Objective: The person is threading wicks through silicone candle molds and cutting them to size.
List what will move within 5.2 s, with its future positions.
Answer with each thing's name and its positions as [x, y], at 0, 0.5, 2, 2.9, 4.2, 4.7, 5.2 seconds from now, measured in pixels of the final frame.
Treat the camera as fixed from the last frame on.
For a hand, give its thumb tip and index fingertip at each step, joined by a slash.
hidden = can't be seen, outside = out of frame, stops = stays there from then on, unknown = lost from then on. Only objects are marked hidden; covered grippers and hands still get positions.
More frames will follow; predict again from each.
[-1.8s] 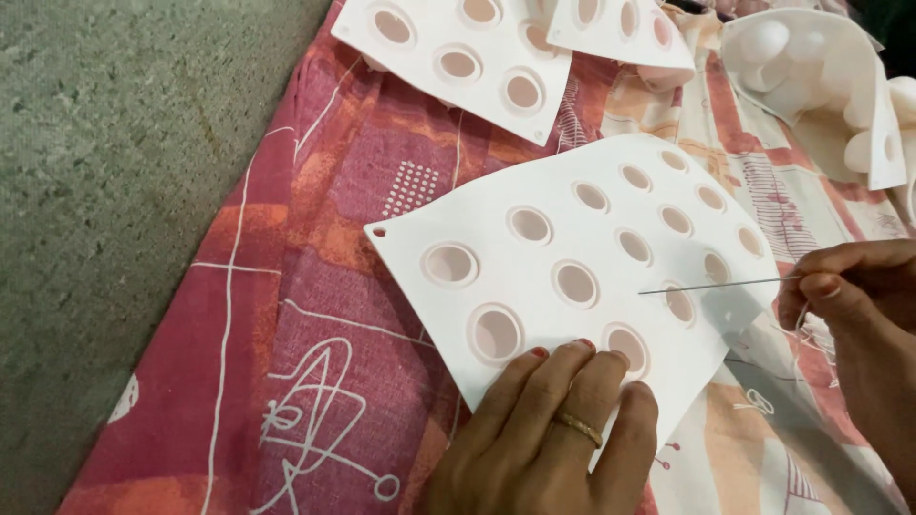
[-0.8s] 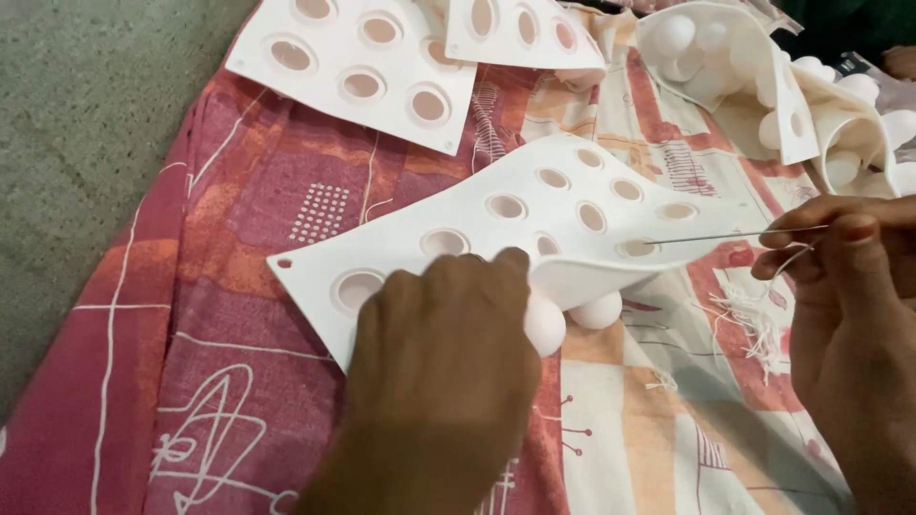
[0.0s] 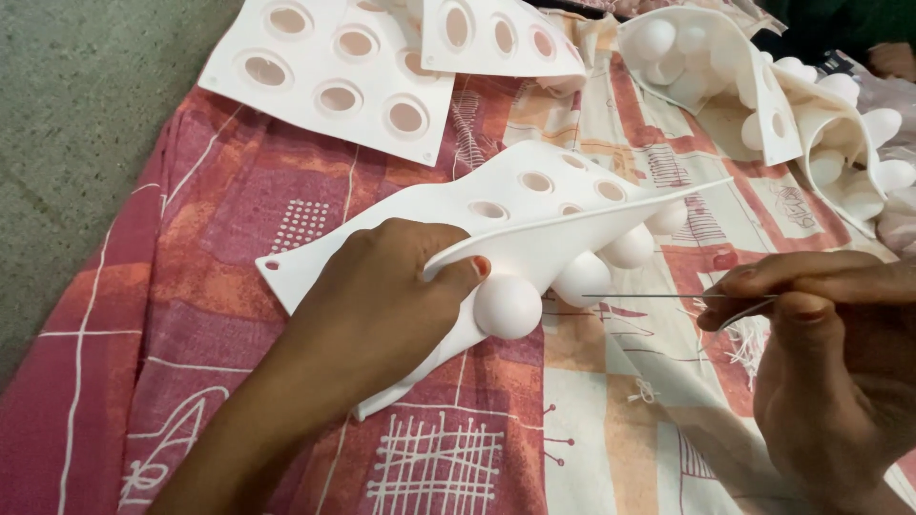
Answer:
white silicone candle mold: [494, 250] [496, 247] [478, 255] [496, 255] [491, 287] [486, 296] [477, 304]
long metal needle: [680, 296] [655, 339] [590, 334] [535, 333] [507, 316] [483, 330] [495, 328]
short white wick: [746, 310] [715, 366] hidden [536, 368] hidden hidden hidden
left hand: [476, 267]/[476, 271] [478, 264]/[485, 261] [477, 285]/[476, 275] [496, 299]/[496, 274] [477, 327]/[493, 306] [467, 319]/[480, 320] [481, 315]/[483, 294]
right hand: [813, 299]/[792, 304] [806, 342]/[799, 325] [675, 364]/[663, 352] [563, 386]/[577, 363] [563, 397]/[584, 387] [570, 417]/[586, 397] [567, 416]/[558, 352]

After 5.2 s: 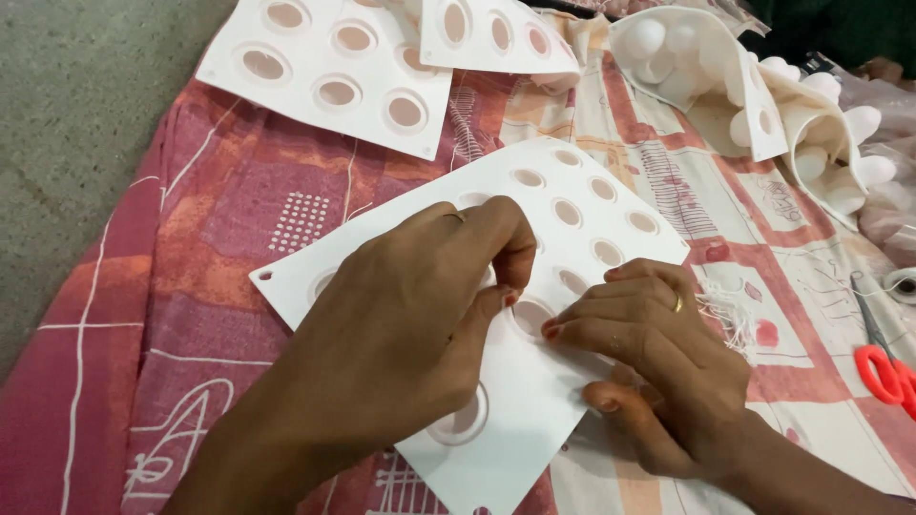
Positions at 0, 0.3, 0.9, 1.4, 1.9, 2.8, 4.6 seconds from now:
white silicone candle mold: [494, 286] [494, 288] [499, 285] [507, 263] [510, 249] [517, 260] [520, 234]
long metal needle: [514, 308] [524, 307] [545, 329] [552, 340] [631, 339] [702, 301] hidden
short white wick: hidden hidden hidden [524, 345] [519, 317] stops
left hand: [499, 296]/[502, 275] [508, 293]/[507, 265] [552, 373]/[564, 252] [526, 392]/[541, 297] [522, 374]/[547, 286] [525, 352]/[508, 356] [560, 273]/[560, 253]
right hand: [581, 388]/[569, 331] [535, 408]/[551, 338] [565, 338]/[564, 324] [591, 350]/[589, 341] [681, 340]/[669, 333] [743, 288]/[735, 284] unknown

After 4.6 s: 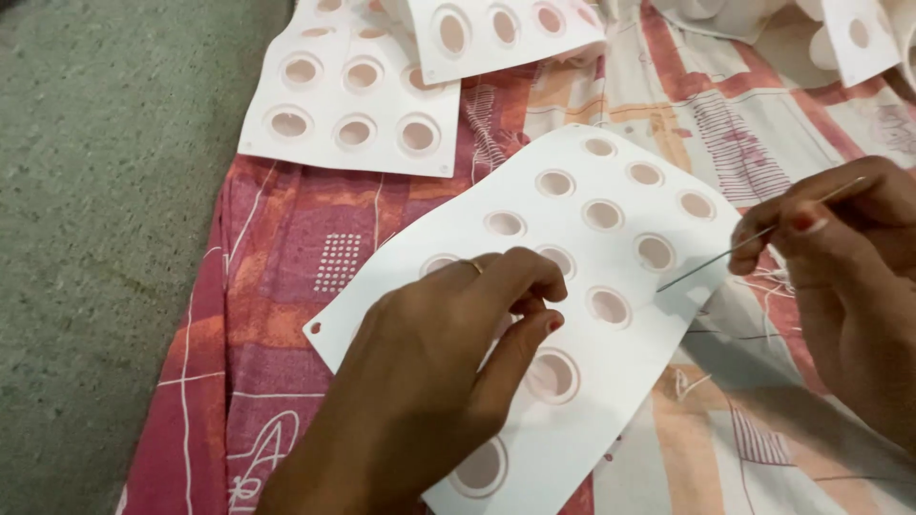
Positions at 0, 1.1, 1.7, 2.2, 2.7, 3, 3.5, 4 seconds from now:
long metal needle: hidden [709, 241] [651, 253] [523, 243] [570, 255] [597, 262] [594, 269] [585, 254]
bunch of cut white wicks: [773, 290] [773, 290] [773, 290] [773, 290] [736, 323] [667, 347] [663, 340] [765, 272]
left hand: [545, 321]/[546, 298] [464, 190]/[462, 168] [609, 259]/[624, 234] [526, 155]/[547, 192] [614, 275]/[648, 286] [643, 351]/[640, 329] [610, 335]/[612, 329] [602, 317]/[594, 328]

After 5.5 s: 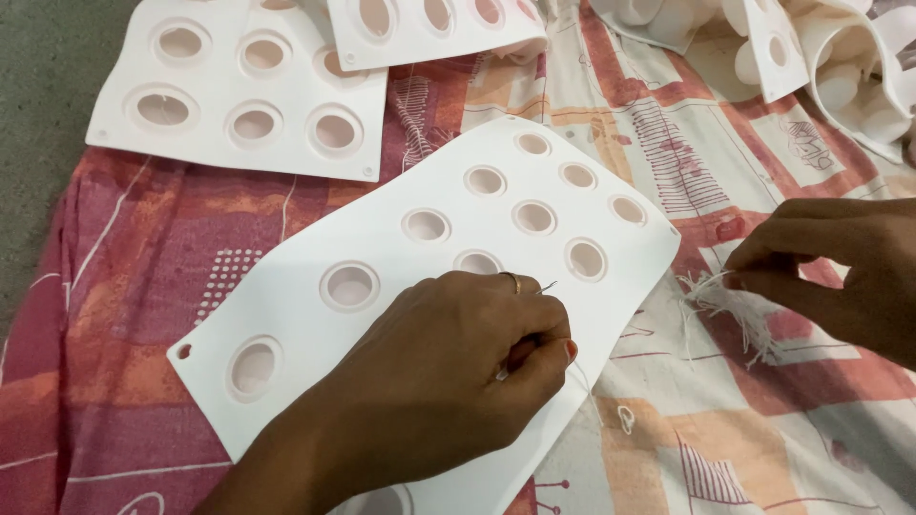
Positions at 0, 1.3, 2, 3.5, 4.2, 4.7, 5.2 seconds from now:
long metal needle: [544, 289] [538, 294] [539, 273] [584, 337] [587, 344] [587, 348] [591, 340]
short white wick: [581, 376] [581, 394] [615, 373] [621, 372] [615, 378] [618, 379] [627, 377]
left hand: [559, 350]/[527, 378] [554, 355]/[535, 375] [538, 293]/[567, 262] [565, 359]/[583, 333] stops
right hand: [735, 294]/[723, 282] [615, 375]/[620, 286] [638, 351]/[628, 335] [627, 347]/[612, 338] [618, 345]/[599, 344] [621, 346]/[605, 342] [631, 342]/[614, 336]

